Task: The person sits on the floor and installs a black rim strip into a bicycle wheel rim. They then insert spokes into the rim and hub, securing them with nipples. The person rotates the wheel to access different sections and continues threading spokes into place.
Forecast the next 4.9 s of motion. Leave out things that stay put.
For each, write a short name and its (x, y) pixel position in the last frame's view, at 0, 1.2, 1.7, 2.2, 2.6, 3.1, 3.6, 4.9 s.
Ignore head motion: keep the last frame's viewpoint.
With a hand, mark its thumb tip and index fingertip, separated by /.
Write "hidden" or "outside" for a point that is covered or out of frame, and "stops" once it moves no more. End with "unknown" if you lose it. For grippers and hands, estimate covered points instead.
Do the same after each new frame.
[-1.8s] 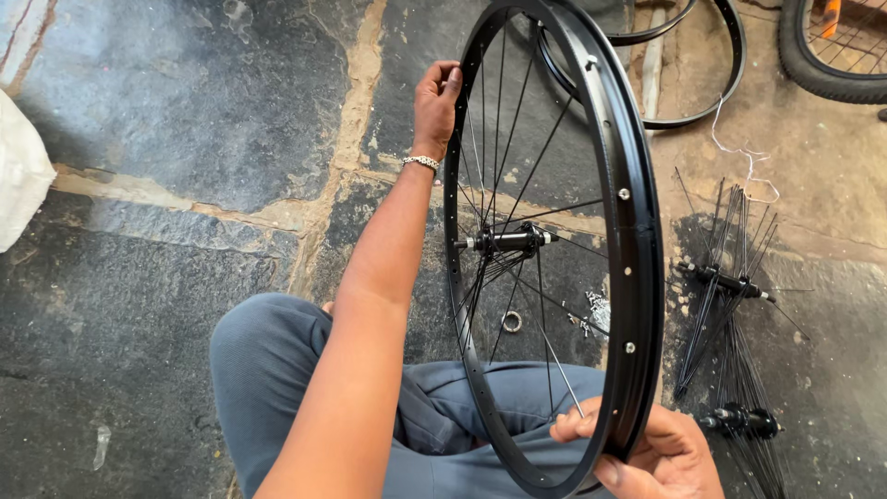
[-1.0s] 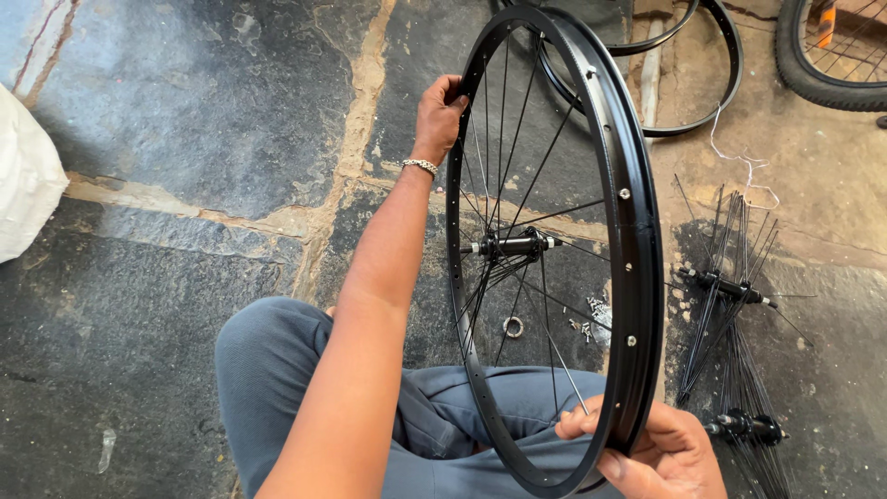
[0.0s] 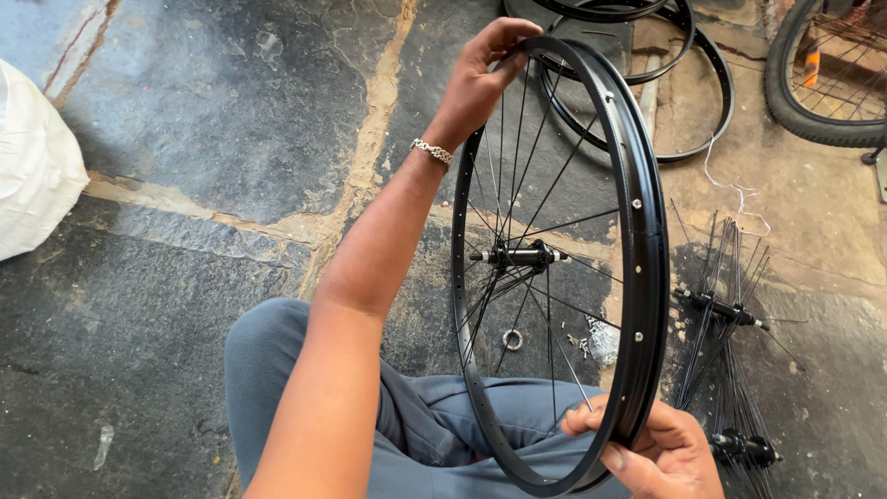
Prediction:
black spoked bicycle wheel: (552, 258) (552, 278) (547, 263) (548, 258) (565, 255) stops
left hand: (525, 58)/(535, 43) (555, 89)/(593, 83) (528, 68)/(555, 44) (485, 103)/(489, 91) (488, 125)/(494, 108) (488, 118)/(487, 102) (487, 118)/(491, 100) (483, 141)/(476, 130)
right hand: (611, 451)/(594, 418) (586, 444)/(572, 413) (605, 448)/(589, 407) (606, 455)/(597, 421) (658, 453)/(620, 431) (617, 460)/(608, 434) (623, 465)/(612, 435) (620, 470)/(608, 437)

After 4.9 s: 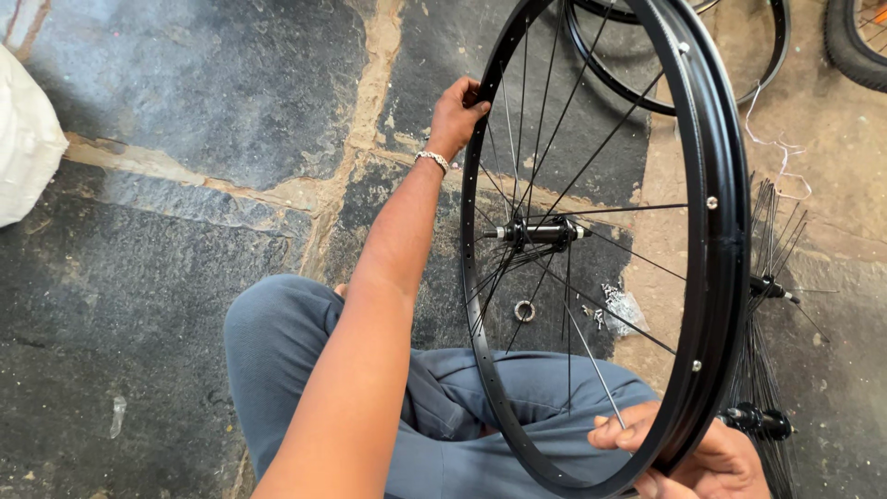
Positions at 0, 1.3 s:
black spoked bicycle wheel: (585, 234) (576, 266)
left hand: (498, 96)/(491, 83) (589, 460)/(608, 453)

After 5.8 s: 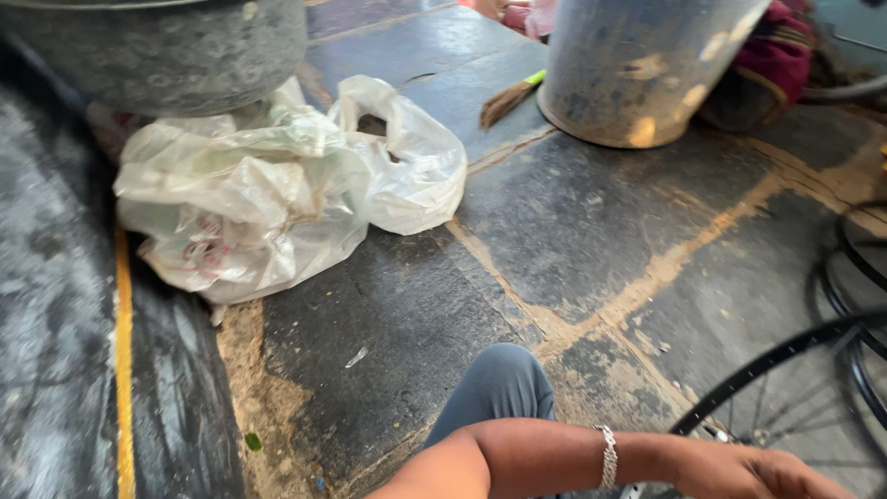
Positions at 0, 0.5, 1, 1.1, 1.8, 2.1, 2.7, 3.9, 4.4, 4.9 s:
black spoked bicycle wheel: (783, 437) (814, 484) outside outside (886, 481) (880, 493) (834, 459) (854, 435) (847, 431) (838, 435)
right hand: (722, 432)/(735, 434) outside outside outside outside outside outside outside outside outside

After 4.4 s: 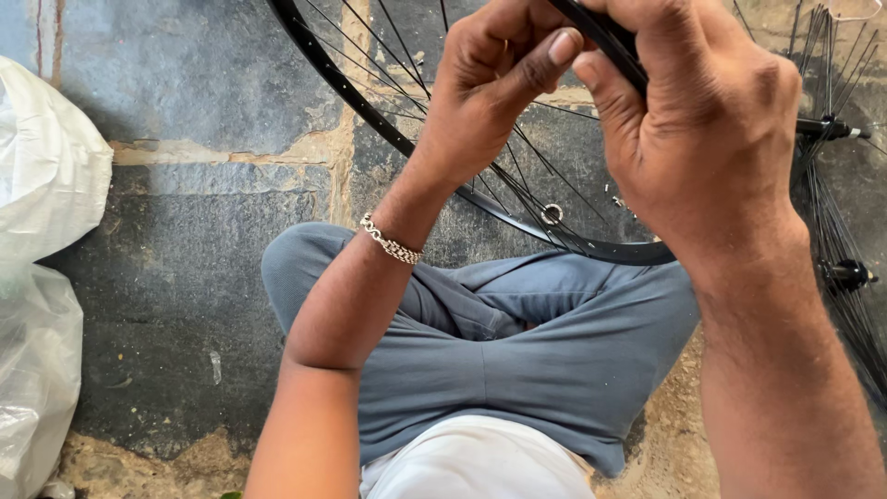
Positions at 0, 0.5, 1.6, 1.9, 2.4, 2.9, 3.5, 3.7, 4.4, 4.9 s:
black spoked bicycle wheel: (506, 76) (505, 88) (509, 107) (505, 107) (518, 92) (516, 96) (519, 83) (518, 85) (505, 96) (516, 108)
left hand: (562, 51)/(573, 50) (574, 72)/(579, 26) (446, 183)/(439, 183) (426, 173)/(433, 160) (435, 161)/(438, 159) (433, 159)/(437, 161) (441, 159)/(437, 162) (442, 159)/(437, 163) (470, 179)/(447, 176) (622, 78)/(626, 50)
right hand: (603, 83)/(620, 18) (636, 81)/(659, 48) (645, 90)/(653, 127) (639, 82)/(643, 127) (645, 81)/(650, 119) (637, 83)/(643, 112) (633, 79)/(641, 99) (633, 80)/(642, 97) (642, 65)/(655, 70) (666, 44)/(690, 53)

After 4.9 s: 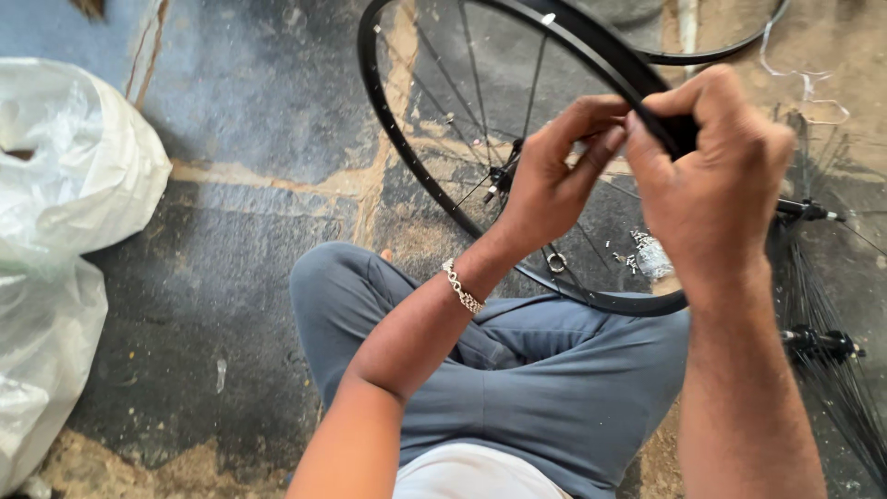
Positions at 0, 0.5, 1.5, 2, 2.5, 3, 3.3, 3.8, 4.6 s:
black spoked bicycle wheel: (534, 146) (534, 157) (542, 157) (540, 156) (543, 158) (540, 155) (540, 152) (552, 147) (555, 146)
left hand: (614, 130)/(618, 111) (619, 157)/(623, 147) (631, 173)/(641, 158) (636, 176)/(645, 163) (640, 174)/(646, 164) (644, 168)/(649, 146) (646, 159)/(652, 145) (651, 158)/(659, 133) (650, 151)/(658, 138)
right hand: (645, 108)/(661, 115) (638, 157)/(658, 143) (670, 162)/(662, 136) (672, 159)/(670, 140) (669, 167)/(679, 141) (664, 159)/(679, 139) (669, 155)/(675, 127) (689, 155)/(691, 126) (690, 143)/(694, 117)

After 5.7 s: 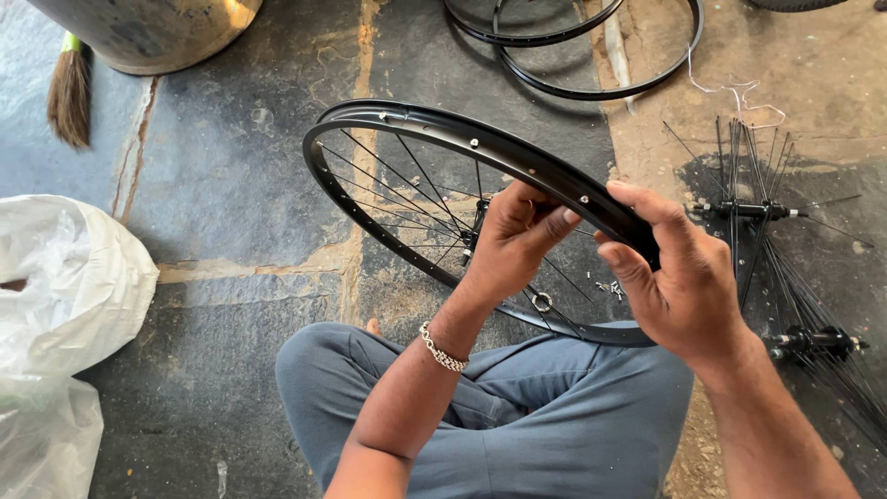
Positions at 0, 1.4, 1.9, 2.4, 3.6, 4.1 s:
left hand: (572, 212)/(580, 197) (576, 186)/(592, 185) (564, 189)/(582, 187) (572, 190)/(583, 169) (572, 183)/(582, 160) (561, 172)/(581, 162)
right hand: (603, 247)/(619, 190) (613, 238)/(629, 182) (608, 239)/(624, 181) (604, 228)/(624, 174) (594, 228)/(614, 172) (591, 225)/(612, 170)

